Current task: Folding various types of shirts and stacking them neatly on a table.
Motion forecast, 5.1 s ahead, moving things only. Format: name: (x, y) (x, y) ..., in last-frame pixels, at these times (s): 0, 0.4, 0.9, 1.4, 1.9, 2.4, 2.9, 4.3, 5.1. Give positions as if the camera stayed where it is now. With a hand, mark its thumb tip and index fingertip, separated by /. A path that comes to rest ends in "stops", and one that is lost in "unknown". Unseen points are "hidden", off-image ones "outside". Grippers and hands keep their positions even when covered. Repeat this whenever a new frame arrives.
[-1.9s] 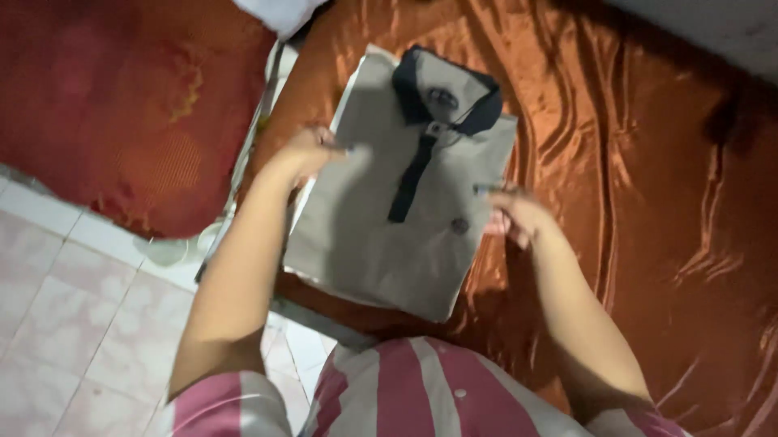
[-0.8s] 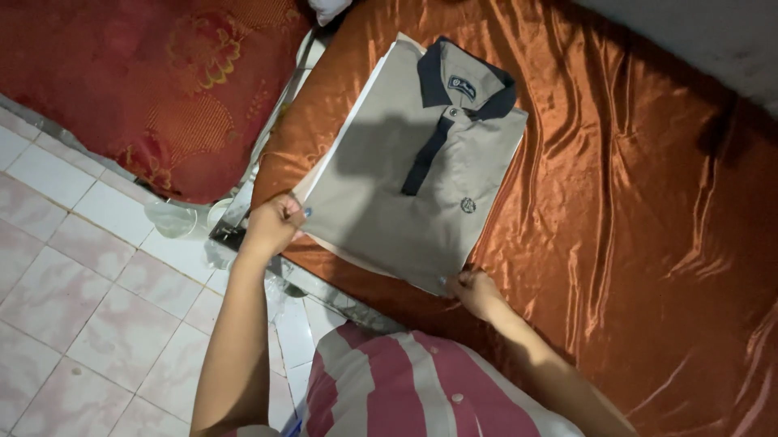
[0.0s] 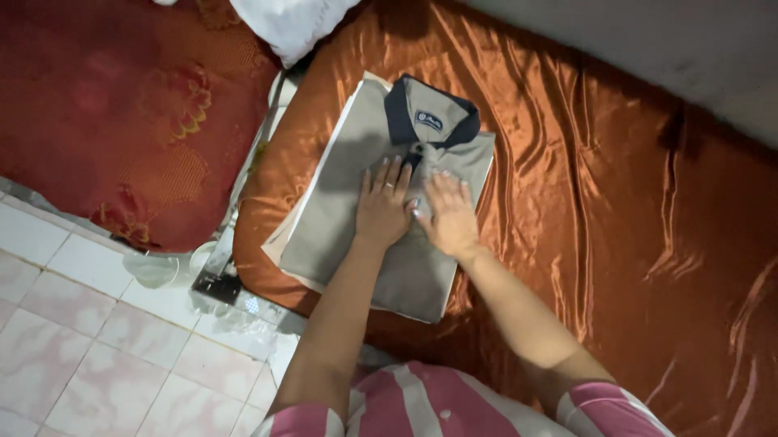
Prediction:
white printed T-shirt: hidden hidden outside outside outside outside outside (724, 238) (584, 287)
left hand: (414, 206)/(407, 169) (432, 204)/(427, 168) (629, 359)/(647, 350) outside outside (625, 299)/(639, 296) (665, 352)/(658, 343) (410, 83)/(420, 74) (359, 233)/(366, 206)
right hand: (424, 213)/(431, 184) (438, 199)/(439, 175) (646, 385)/(686, 376) outside outside outside (649, 359)/(676, 338) unknown

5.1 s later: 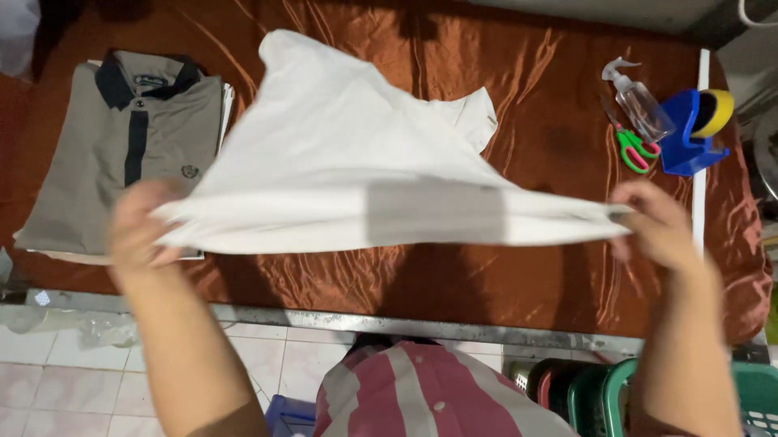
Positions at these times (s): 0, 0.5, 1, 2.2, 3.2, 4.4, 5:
white printed T-shirt: (365, 164) (370, 95) (428, 134) (423, 175) (415, 180) (437, 90) (417, 164)
left hand: (194, 217)/(189, 190) (108, 68)/(77, 60) (489, 371)/(520, 347) (288, 248)/(277, 257) (257, 267)/(270, 269) (125, 103)/(130, 87) (289, 283)/(288, 283)
right hand: (627, 222)/(621, 209) (620, 72)/(641, 89) (658, 64)/(681, 37) (572, 269)/(578, 279) (599, 288)/(597, 283) outside (562, 267)/(577, 273)

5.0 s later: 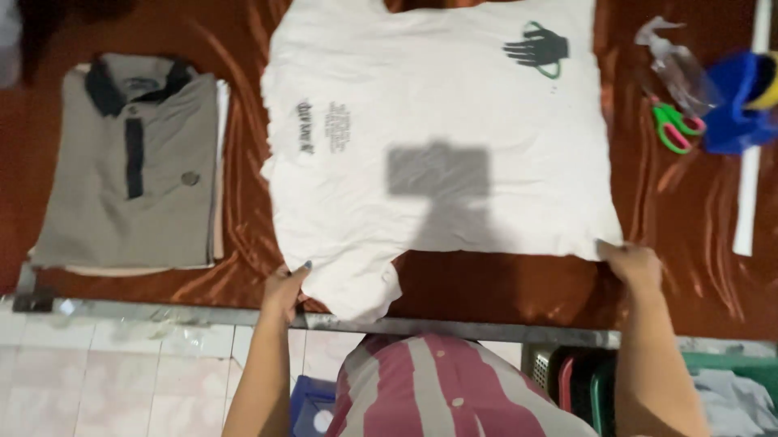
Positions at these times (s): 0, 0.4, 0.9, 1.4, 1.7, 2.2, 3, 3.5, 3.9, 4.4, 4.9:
white printed T-shirt: (438, 136) (441, 171) (453, 145) (440, 147) (436, 154) (467, 165) (467, 174) (455, 165) (455, 165) (469, 168) (460, 173)
left hand: (308, 268)/(307, 268) (291, 287)/(273, 274) (247, 162)/(248, 151) (261, 196)/(264, 195) (271, 221)/(269, 228) (297, 220)/(293, 221) (351, 202)/(339, 198) (316, 123)/(294, 112) (349, 96)/(341, 94) (371, 59)/(345, 36) (330, 74)/(324, 66)
right hand: (600, 246)/(618, 251) (634, 263)/(629, 252) (614, 199)/(628, 200) (621, 225)/(621, 225) (619, 214)/(632, 213) (553, 215)/(551, 213) (405, 237)/(414, 247) (487, 185)/(487, 185) (526, 114)/(528, 99) (602, 80)/(609, 75) (663, 127)/(664, 119)

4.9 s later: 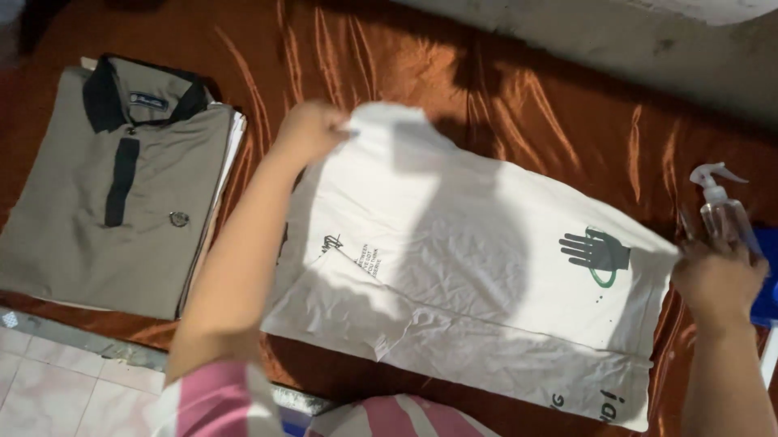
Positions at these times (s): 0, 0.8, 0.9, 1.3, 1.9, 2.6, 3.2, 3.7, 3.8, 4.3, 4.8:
white printed T-shirt: (468, 267) (463, 300) (463, 300) (476, 309) (463, 305) (450, 307) (396, 295) (371, 275) (369, 272) (364, 274) (602, 215)
left hand: (352, 140)/(347, 129) (296, 253)/(304, 240) (311, 236)/(322, 219) (339, 220)/(346, 210) (321, 221)/(307, 210) (420, 274)/(427, 253) (334, 254)/(346, 249) (315, 252)/(304, 229) (299, 253)/(290, 228) (459, 217)/(464, 205) (475, 130)/(485, 111)
right hand: (690, 265)/(693, 256) (588, 315)/(595, 292) (528, 270)/(525, 252) (404, 232)/(400, 224) (406, 250)/(416, 213) (597, 317)/(619, 315) (454, 282)/(457, 260) (418, 299)/(412, 294) (446, 305)/(443, 306) (437, 351)/(440, 338) (738, 309)/(739, 312)

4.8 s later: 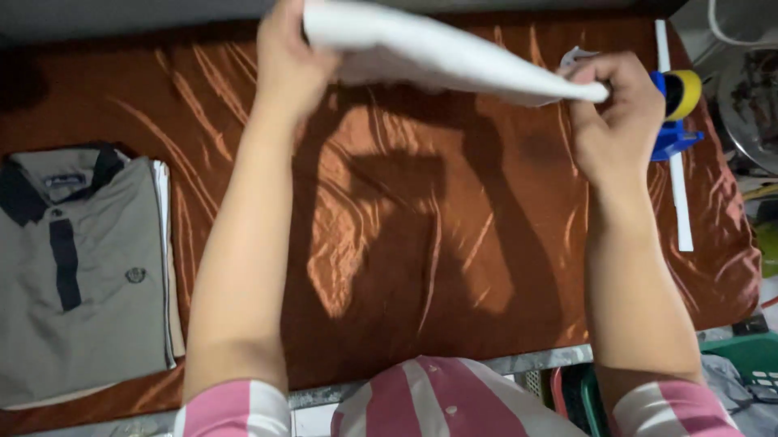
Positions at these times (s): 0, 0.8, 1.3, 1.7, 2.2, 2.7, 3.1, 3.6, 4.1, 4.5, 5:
white printed T-shirt: (438, 55) (433, 197) (439, 232) (439, 232) (431, 238) (373, 175) (89, 288) (185, 276) (177, 268) (167, 263) (178, 241)
left hand: (339, 50)/(336, 28) (388, 284)/(377, 276) (421, 217)/(413, 193) (371, 178)/(349, 155) (335, 168)/(333, 179) (316, 167)/(309, 140) outside (123, 241)/(109, 245) (135, 285)/(127, 288) (133, 357)/(138, 348) (135, 342)/(128, 339)
right hand: (573, 98)/(571, 97) (505, 273)/(509, 262) (457, 218)/(457, 200) (467, 192)/(481, 167) (473, 178)/(488, 175) (458, 162)/(452, 117) (339, 190)/(323, 162) (248, 194)/(247, 194) (272, 223)/(287, 219) (297, 299)/(310, 306) (292, 297)/(308, 304)

